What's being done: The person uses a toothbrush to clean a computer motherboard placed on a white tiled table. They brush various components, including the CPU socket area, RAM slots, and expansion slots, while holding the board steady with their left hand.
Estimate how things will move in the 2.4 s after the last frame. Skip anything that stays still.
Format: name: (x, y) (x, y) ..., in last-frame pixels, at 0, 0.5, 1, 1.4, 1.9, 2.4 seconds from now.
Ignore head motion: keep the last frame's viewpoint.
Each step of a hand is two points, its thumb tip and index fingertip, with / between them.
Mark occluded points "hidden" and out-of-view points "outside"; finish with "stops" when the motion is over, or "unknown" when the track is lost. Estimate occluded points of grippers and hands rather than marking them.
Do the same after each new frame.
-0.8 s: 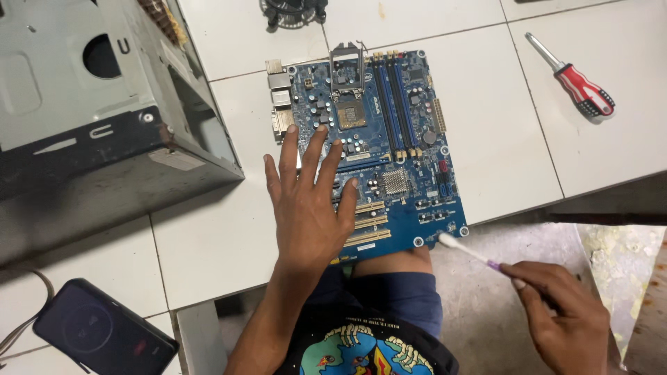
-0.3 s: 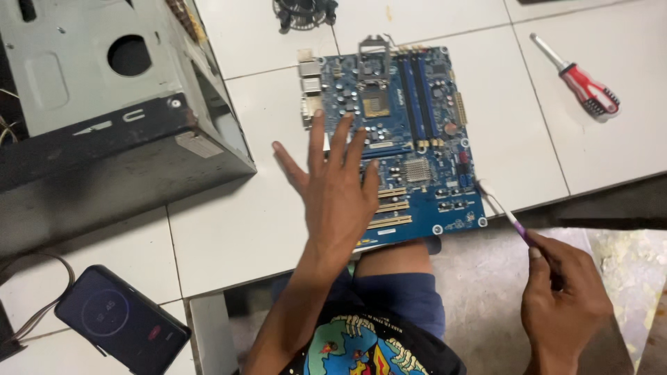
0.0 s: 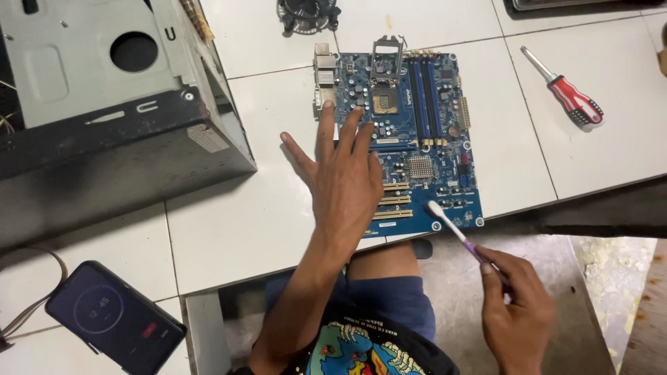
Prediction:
blue computer motherboard: (400, 144) (397, 145) (392, 142) stops
white and purple toothbrush: (469, 246) (446, 236) (436, 233) (430, 266) (404, 252) (407, 237)
left hand: (372, 155)/(372, 126) (366, 158)/(379, 124) (361, 157)/(378, 137) (340, 192)/(347, 159) (344, 215)/(350, 157) (346, 215)/(346, 147)
right hand: (487, 267)/(481, 251) (457, 255)/(454, 235) (447, 258)/(451, 232) (425, 297)/(436, 267) (403, 284)/(413, 251) (408, 271)/(415, 236)

